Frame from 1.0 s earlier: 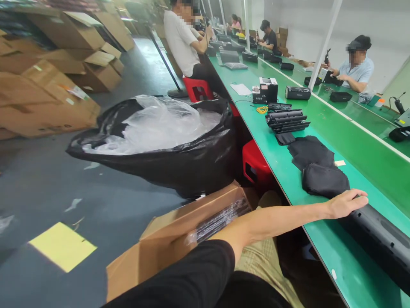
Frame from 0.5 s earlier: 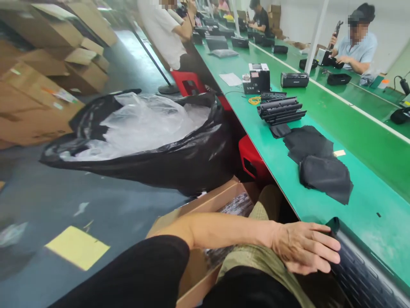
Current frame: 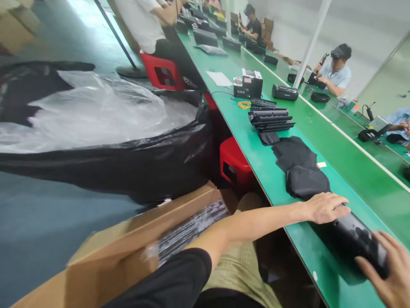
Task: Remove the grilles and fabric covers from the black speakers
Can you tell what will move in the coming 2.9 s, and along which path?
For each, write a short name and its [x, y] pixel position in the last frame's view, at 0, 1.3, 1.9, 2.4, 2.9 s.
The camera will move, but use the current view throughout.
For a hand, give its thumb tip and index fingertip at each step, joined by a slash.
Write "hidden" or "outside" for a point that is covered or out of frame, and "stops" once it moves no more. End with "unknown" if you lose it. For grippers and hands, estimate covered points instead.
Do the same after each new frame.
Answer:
black cylindrical speaker: [354, 237] hidden [403, 197] [409, 201] [409, 201]
left hand: [352, 213]/[351, 203] [334, 216]/[331, 211] [336, 211]/[332, 212] [360, 234]/[362, 228] outside

